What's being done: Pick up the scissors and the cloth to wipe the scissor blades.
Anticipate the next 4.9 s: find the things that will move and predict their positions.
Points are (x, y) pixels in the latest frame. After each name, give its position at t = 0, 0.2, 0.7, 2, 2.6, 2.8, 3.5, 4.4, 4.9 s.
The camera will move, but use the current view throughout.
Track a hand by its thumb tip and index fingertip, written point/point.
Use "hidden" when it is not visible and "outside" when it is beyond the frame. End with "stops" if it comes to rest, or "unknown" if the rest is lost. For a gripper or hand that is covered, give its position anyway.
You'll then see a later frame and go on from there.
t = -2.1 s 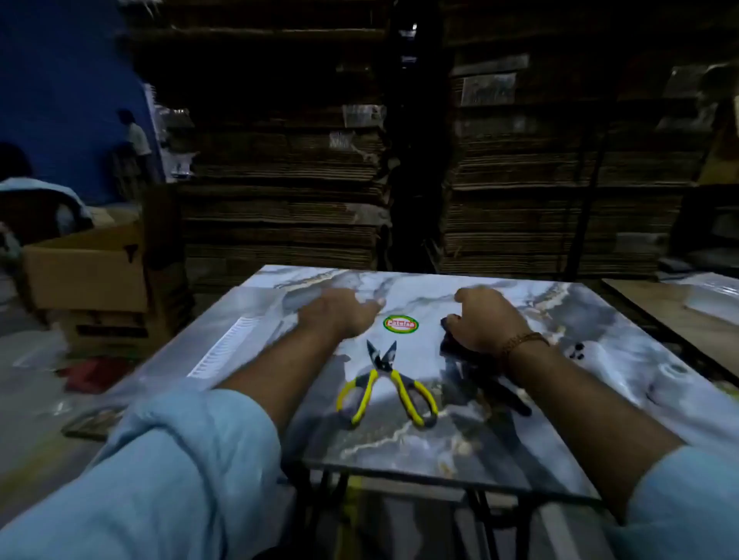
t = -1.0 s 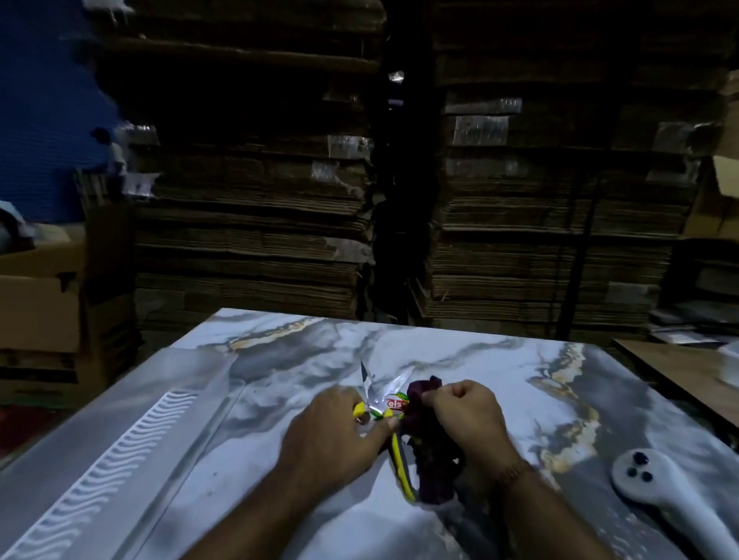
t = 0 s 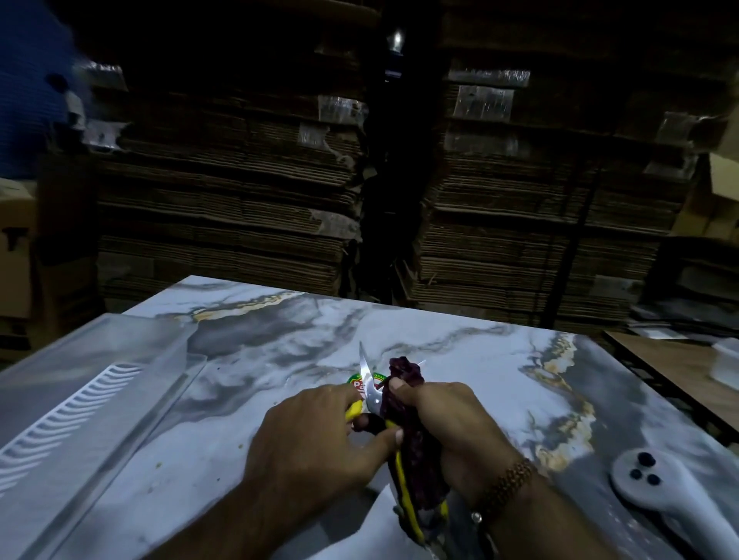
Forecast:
dark maroon cloth: (413, 433) (413, 434) (410, 420) (433, 398) (419, 404) (421, 400) (467, 405) (433, 400) (425, 411)
left hand: (409, 431)/(376, 427) (411, 427)/(366, 434) (417, 422)/(365, 427) (421, 414)/(358, 423) (420, 422)/(365, 418) (422, 423)/(372, 408) (438, 430)/(365, 430) (445, 455)/(375, 429) (439, 449)/(375, 430)
right hand: (386, 388)/(383, 403) (389, 393)/(385, 401) (396, 375)/(393, 381) (441, 348)/(420, 362) (385, 377)/(392, 383) (396, 374)/(396, 379) (469, 349)/(487, 357) (436, 357)/(436, 348) (413, 372)/(416, 366)

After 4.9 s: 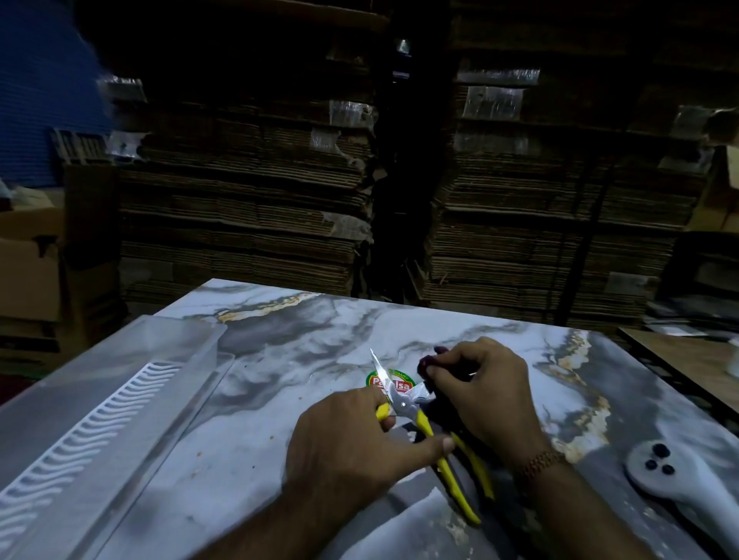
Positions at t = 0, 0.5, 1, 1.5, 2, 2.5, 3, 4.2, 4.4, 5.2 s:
dark maroon cloth: (442, 404) (427, 406) (444, 393) (420, 399) (407, 389) (400, 400) (410, 394) (402, 400) (417, 382) (409, 395)
left hand: (458, 438)/(396, 422) (445, 438)/(418, 426) (460, 427)/(393, 417) (444, 430)/(383, 421) (443, 432)/(388, 416) (437, 441)/(380, 427) (452, 434)/(394, 411) (439, 451)/(387, 427) (441, 440)/(401, 414) (444, 441)/(388, 416)
right hand: (430, 367)/(433, 362) (416, 378)/(416, 374) (442, 356)/(443, 351) (409, 380)/(413, 375) (403, 363)/(398, 357) (381, 359)/(382, 361) (399, 368)/(400, 365) (391, 358)/(387, 360) (415, 334)/(413, 333) (396, 346)/(393, 343)

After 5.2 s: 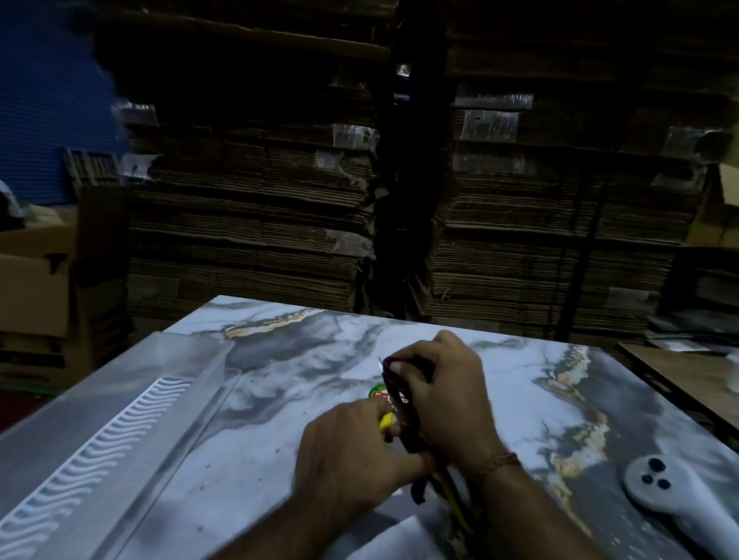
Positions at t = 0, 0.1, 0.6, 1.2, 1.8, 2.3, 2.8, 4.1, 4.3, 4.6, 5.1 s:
dark maroon cloth: (410, 410) (412, 409) (402, 415) (411, 416) (423, 416) (464, 413) (443, 425) (445, 409) (467, 401) (440, 406) (445, 416)
left hand: (443, 455)/(390, 430) (450, 450)/(395, 430) (439, 461)/(386, 440) (446, 451)/(382, 437) (432, 426)/(368, 425) (453, 431)/(421, 406) (452, 436)/(408, 417) (452, 433)/(422, 414) (448, 425)/(377, 427) (440, 424)/(376, 425) (443, 431)/(384, 436)
right hand: (397, 362)/(394, 359) (398, 378)/(395, 372) (390, 371)/(387, 373) (392, 373)/(391, 374) (403, 377)/(404, 373) (463, 351)/(464, 357) (423, 392)/(398, 403) (442, 357)/(441, 351) (468, 344)/(473, 337) (421, 372)/(421, 363) (429, 361)/(432, 362)

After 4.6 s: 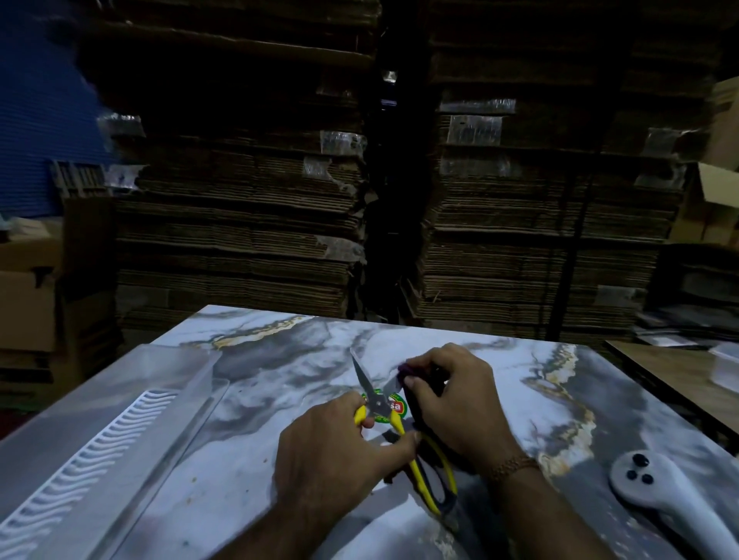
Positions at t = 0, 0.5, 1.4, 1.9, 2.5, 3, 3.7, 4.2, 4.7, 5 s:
yellow-handled scissors: (382, 416) (383, 421) (385, 421) (381, 420) (379, 421) (382, 430) (384, 426) (390, 424) (348, 382) (343, 379)
dark maroon cloth: (427, 410) (433, 420) (414, 416) (402, 410) (398, 406) (388, 424) (392, 415) (403, 414) (436, 411) (412, 414)
left hand: (426, 428)/(364, 431) (429, 435)/(371, 442) (427, 434)/(364, 441) (417, 435)/(361, 436) (413, 444)/(365, 434) (425, 456)/(384, 429) (421, 452)/(376, 433) (429, 455)/(387, 436) (354, 340)/(350, 398) (313, 341)/(348, 405)
right hand: (408, 377)/(408, 367) (416, 365)/(419, 366) (402, 381)/(401, 379) (382, 388)/(383, 382) (376, 393)/(370, 386) (366, 380)/(360, 376) (368, 386)/(363, 380) (389, 352)/(388, 350) (447, 350)/(439, 353) (422, 367)/(412, 363)

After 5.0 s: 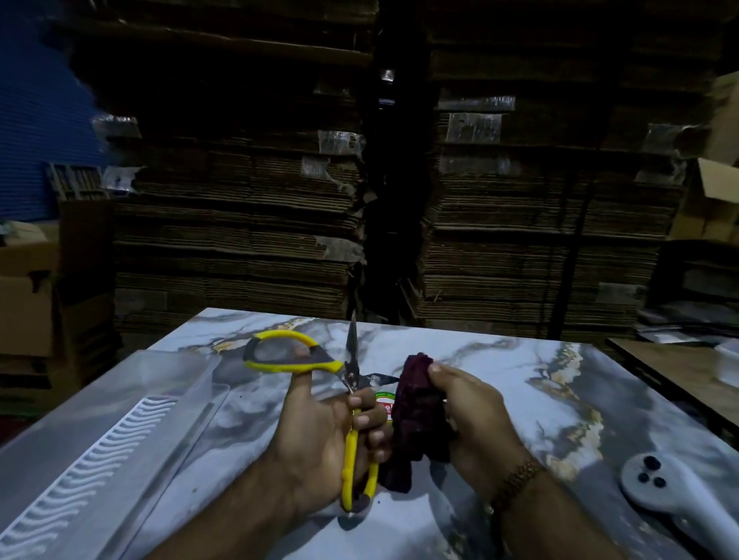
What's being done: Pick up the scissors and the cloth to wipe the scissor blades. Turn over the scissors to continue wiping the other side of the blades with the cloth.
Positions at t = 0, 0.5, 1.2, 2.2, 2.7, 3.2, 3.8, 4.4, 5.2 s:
yellow-handled scissors: (346, 383) (343, 391) (388, 383) (386, 413) (384, 418) (381, 417) (376, 413) (383, 413) (387, 411)
dark maroon cloth: (417, 418) (399, 425) (433, 421) (417, 412) (424, 406) (432, 402) (402, 397) (429, 390) (414, 394)
left hand: (315, 345)/(353, 410) (327, 351)/(351, 421) (330, 353)/(393, 400) (425, 443)/(352, 437) (425, 435)/(348, 438) (426, 431)/(352, 438) (417, 424)/(348, 438) (427, 426)/(354, 438) (428, 429)/(360, 441)
right hand: (427, 369)/(417, 365) (387, 378)/(413, 361) (423, 374)/(417, 378) (413, 363)/(433, 367) (429, 365)/(425, 354) (425, 366)/(428, 351) (392, 375)/(400, 380) (424, 354)/(430, 356) (407, 353)/(417, 359)

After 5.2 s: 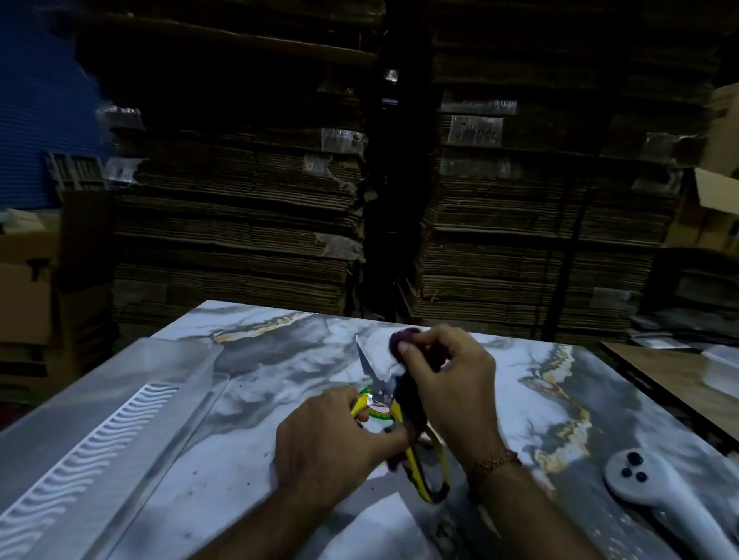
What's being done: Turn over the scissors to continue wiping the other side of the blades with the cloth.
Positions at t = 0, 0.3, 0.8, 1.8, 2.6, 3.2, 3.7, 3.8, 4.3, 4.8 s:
yellow-handled scissors: (382, 402) (378, 403) (379, 399) (378, 410) (381, 413) (384, 420) (384, 410) stops
dark maroon cloth: (409, 387) (393, 396) (428, 384) (394, 392) (386, 378) (385, 387) (440, 396) (448, 399) (387, 388) (383, 369)
left hand: (422, 420)/(355, 430) (411, 417)/(348, 428) (422, 414)/(352, 423) (417, 432)/(354, 429) (418, 435)/(387, 426) (425, 444)/(362, 442) (430, 428)/(360, 435) (427, 426)/(353, 433) (415, 430)/(353, 435) (422, 429)/(354, 441)
right hand: (403, 347)/(413, 353) (392, 369)/(402, 373) (444, 343)/(452, 342) (379, 386)/(371, 381) (378, 355)/(370, 352) (380, 360)/(372, 361) (444, 322)/(451, 315) (455, 325)/(462, 324) (389, 394)/(375, 359) (377, 352)/(379, 344)

